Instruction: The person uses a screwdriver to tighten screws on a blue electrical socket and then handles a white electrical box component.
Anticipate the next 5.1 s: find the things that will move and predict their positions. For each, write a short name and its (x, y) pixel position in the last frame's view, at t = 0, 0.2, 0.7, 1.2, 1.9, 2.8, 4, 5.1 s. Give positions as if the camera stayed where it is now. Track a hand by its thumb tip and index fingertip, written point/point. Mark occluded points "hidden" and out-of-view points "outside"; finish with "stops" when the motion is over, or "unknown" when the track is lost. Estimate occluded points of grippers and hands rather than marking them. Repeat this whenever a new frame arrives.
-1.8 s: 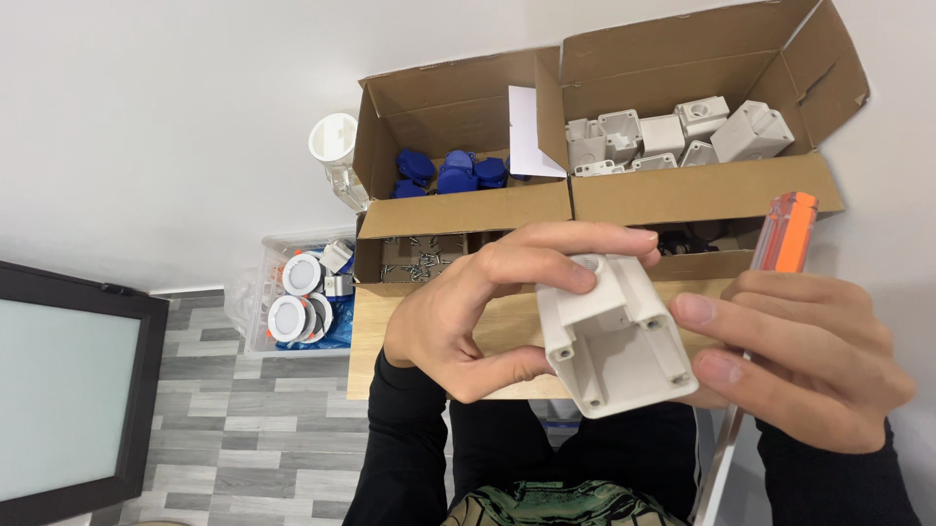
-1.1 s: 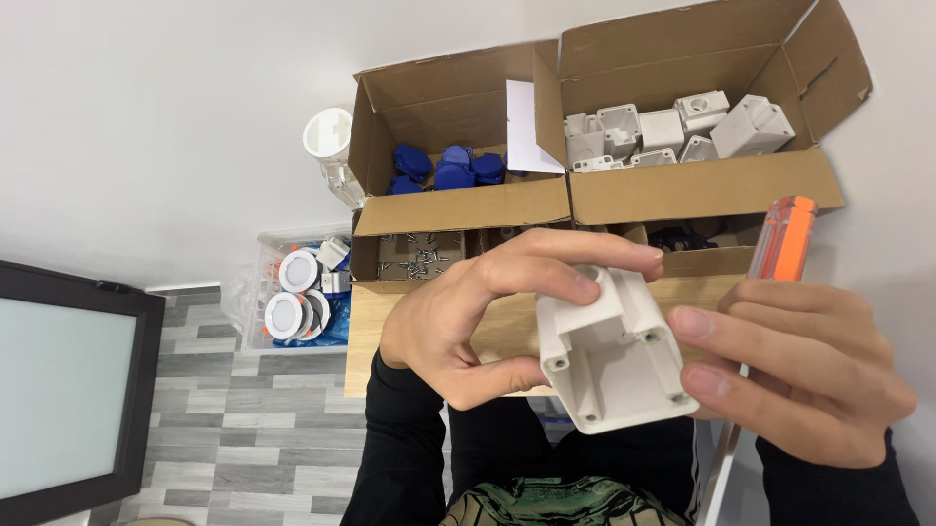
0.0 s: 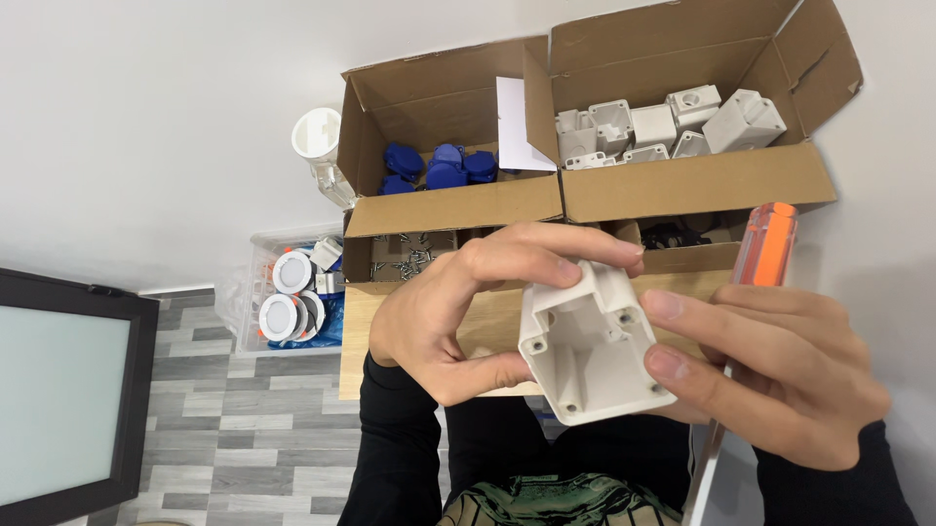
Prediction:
empty white electrical box: (592, 343) (591, 339) (587, 334) (588, 336) (594, 343) (597, 340) (589, 335) (585, 326)
orange-handled screwdriver: (740, 333) (738, 333) (734, 332) (741, 327) (729, 329) (734, 329) (729, 321) (724, 315)
left hand: (537, 361)/(571, 286) (537, 357)/(566, 282) (533, 346)/(563, 275) (544, 350)/(577, 277) (545, 360)/(566, 284) (547, 361)/(568, 280) (533, 357)/(557, 276) (535, 342)/(558, 263)

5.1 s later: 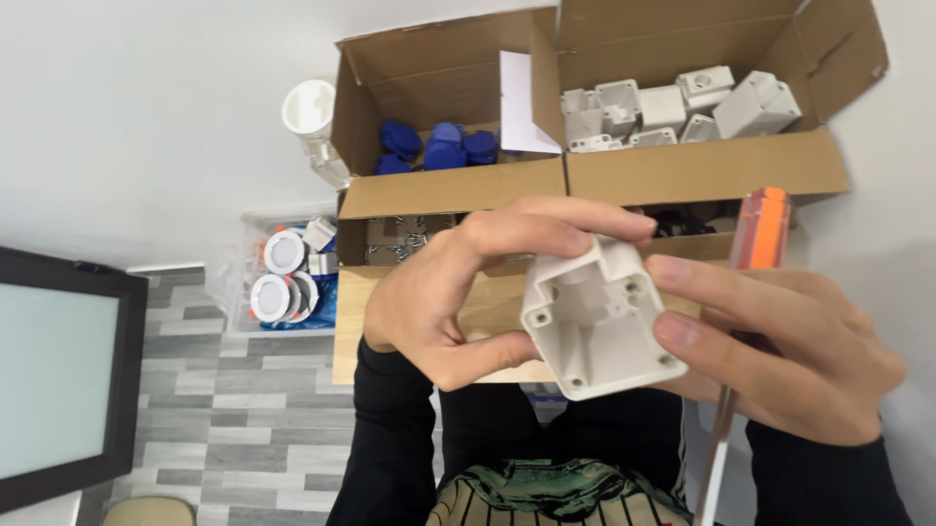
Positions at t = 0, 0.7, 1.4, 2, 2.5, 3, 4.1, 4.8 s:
empty white electrical box: (600, 317) (634, 197) (619, 120) hidden hidden hidden hidden hidden
orange-handled screwdriver: (746, 308) (763, 232) (687, 135) (634, 222) (595, 283) (611, 298) (672, 278) (679, 290)
blue socket with white housing: hidden hidden hidden hidden hidden hidden (348, 288) (401, 340)
left hand: (547, 333)/(579, 251) (583, 234)/(605, 220) (534, 216)/(530, 203) (420, 183)/(403, 163) (304, 239)/(293, 239) (388, 293)/(378, 296) (366, 290)/(347, 275) (425, 364)/(395, 326)
right hand: (652, 353)/(673, 322) (620, 247)/(682, 162) (589, 143)/(602, 89) unknown

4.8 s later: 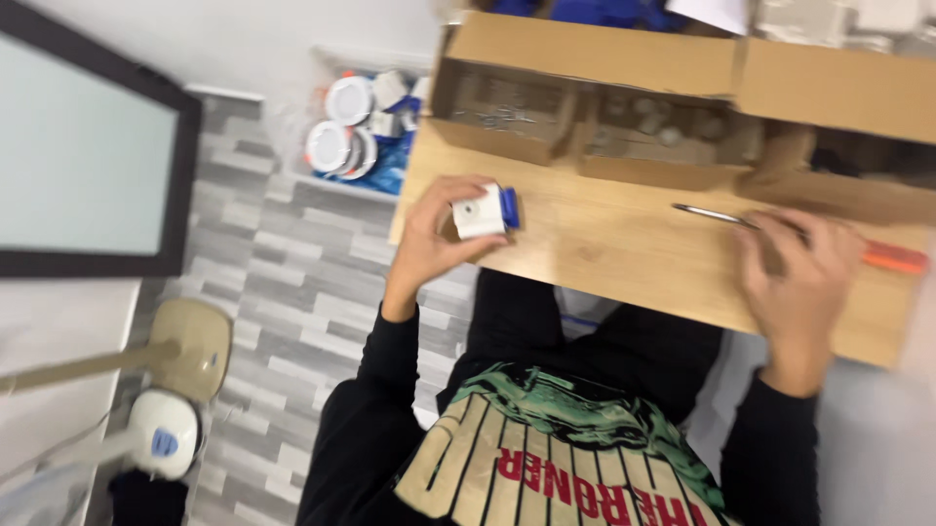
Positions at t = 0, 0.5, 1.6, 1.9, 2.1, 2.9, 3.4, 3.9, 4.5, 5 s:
orange-handled screwdriver: (807, 238) (812, 233) (812, 233) (812, 233) (812, 233) (812, 233) (812, 233) (812, 233) (816, 235) (791, 251)
blue socket with white housing: (486, 210) (632, 263) (635, 259) (638, 257) (640, 258) (645, 260) (644, 260) (634, 259) (647, 263) (616, 229)
small white threaded cap: (468, 210) (622, 259) (628, 253) (630, 250) (635, 250) hidden hidden (638, 143) hidden hidden
left hand: (503, 242)/(484, 193) (643, 293)/(652, 247) (630, 268)/(621, 247) (635, 265)/(633, 238) (638, 263)/(648, 235) (645, 266)/(653, 260) (634, 264)/(653, 258) (633, 172)/(631, 156) (673, 310)/(677, 263) (638, 260)/(647, 228)
right hand: (743, 224)/(749, 221) (630, 291)/(651, 237) (632, 283)/(651, 234) (634, 282)/(653, 234) (637, 283)/(655, 235) (637, 286)/(656, 238) (637, 285)/(657, 239) (632, 288)/(654, 238) (844, 262)/(855, 233) (821, 274)/(834, 257)

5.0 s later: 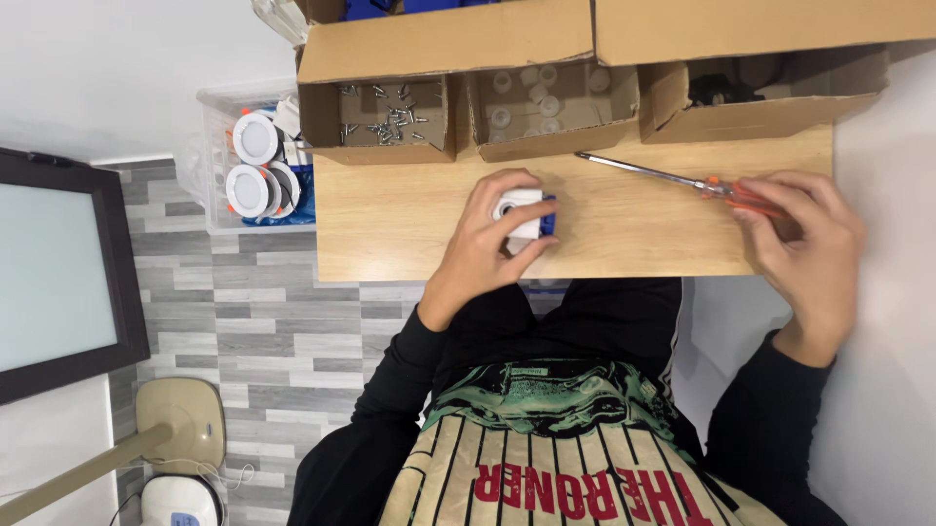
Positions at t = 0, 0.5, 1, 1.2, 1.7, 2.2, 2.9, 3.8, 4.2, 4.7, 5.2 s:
orange-handled screwdriver: (708, 186) (691, 248) (680, 245) (678, 246) (674, 246) (673, 251) (671, 253) (673, 252) (670, 253) (674, 249) (673, 257)
left hand: (557, 238)/(554, 205) (542, 233)/(541, 200) (544, 235)/(542, 202) (545, 235)/(541, 202) (544, 235)/(542, 200) (544, 235)/(541, 200) (530, 234)/(540, 197) stops
right hand: (740, 202)/(747, 183) (759, 251)/(764, 238) (746, 241)/(749, 237) (743, 242)/(729, 243) (717, 267)/(733, 247) (717, 254)/(719, 243) (723, 242)/(717, 238) (716, 257)/(727, 245) (734, 237)/(719, 231) (710, 266)/(737, 246) (715, 262)/(728, 249)

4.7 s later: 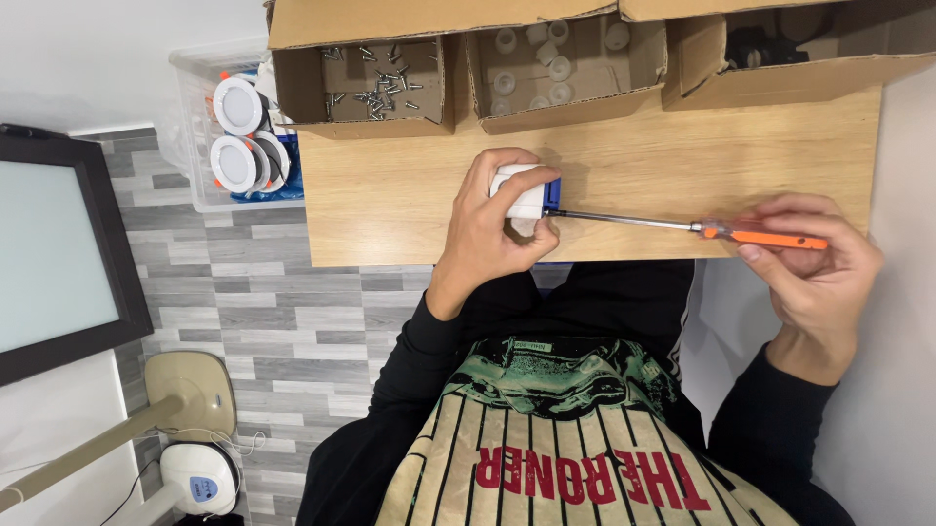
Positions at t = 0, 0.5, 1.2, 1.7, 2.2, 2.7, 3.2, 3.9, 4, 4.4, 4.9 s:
orange-handled screwdriver: (699, 226) (697, 235) (700, 235) (697, 233) (705, 229) (720, 240) (755, 241) (751, 217) (748, 211) (756, 220) (735, 240)
blue socket with white housing: (525, 191) (526, 192) (527, 193) (526, 193) (528, 195) (529, 208) (530, 216) (544, 190) (546, 183) (541, 174) (535, 197)
small metal screw: (546, 212) (545, 213) (545, 213) (544, 209) (551, 207) (561, 225) (393, 132) hidden hidden hidden hidden
left hand: (537, 217)/(553, 175) (542, 217)/(554, 175) (542, 217)/(554, 175) (542, 218)/(554, 176) (549, 216)/(557, 177) (563, 229)/(558, 222) (401, 133)/(387, 141) (567, 219)/(552, 161) (570, 214)/(552, 157) (550, 201)/(557, 168) (565, 229)/(557, 189)
right hand: (740, 247)/(772, 224) (745, 241)/(761, 228) (749, 241)/(763, 225) (765, 222)/(746, 226) (738, 252)/(762, 244) (756, 271)/(783, 268) (802, 271)/(831, 269) (837, 231)/(841, 212) (830, 220)/(850, 202) (856, 218)/(854, 215) (826, 236)/(835, 233)

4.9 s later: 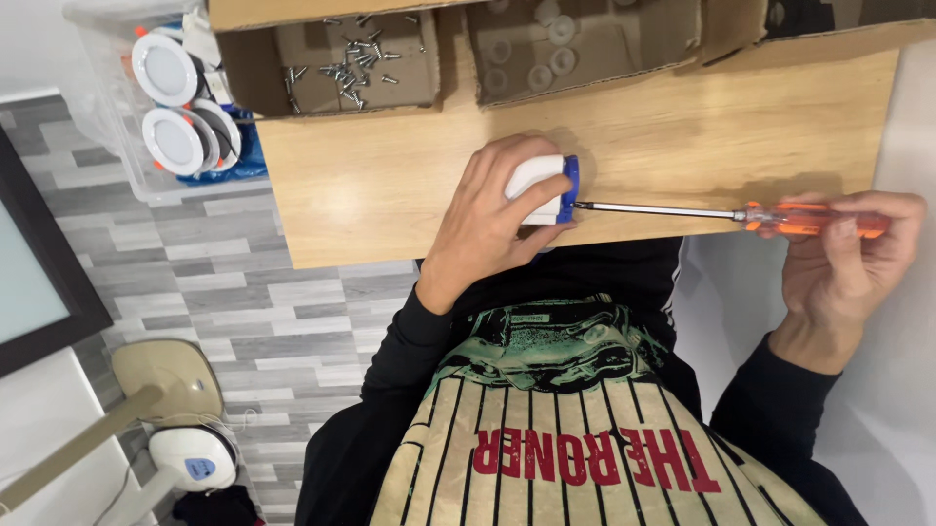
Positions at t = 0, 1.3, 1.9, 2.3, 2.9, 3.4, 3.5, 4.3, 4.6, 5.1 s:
orange-handled screwdriver: (743, 216) (707, 224) (713, 218) (714, 217) (711, 217) (714, 219) (713, 221) (714, 225) (716, 220) (715, 230)
right hand: (838, 214)/(845, 208) (782, 204)/(758, 202) (785, 228)/(765, 188) (767, 225)/(780, 208) (766, 224)/(781, 204) (779, 208)/(769, 200) (771, 220)/(776, 203) (765, 232)/(778, 215) (757, 245)/(788, 224) (766, 235)/(775, 216)

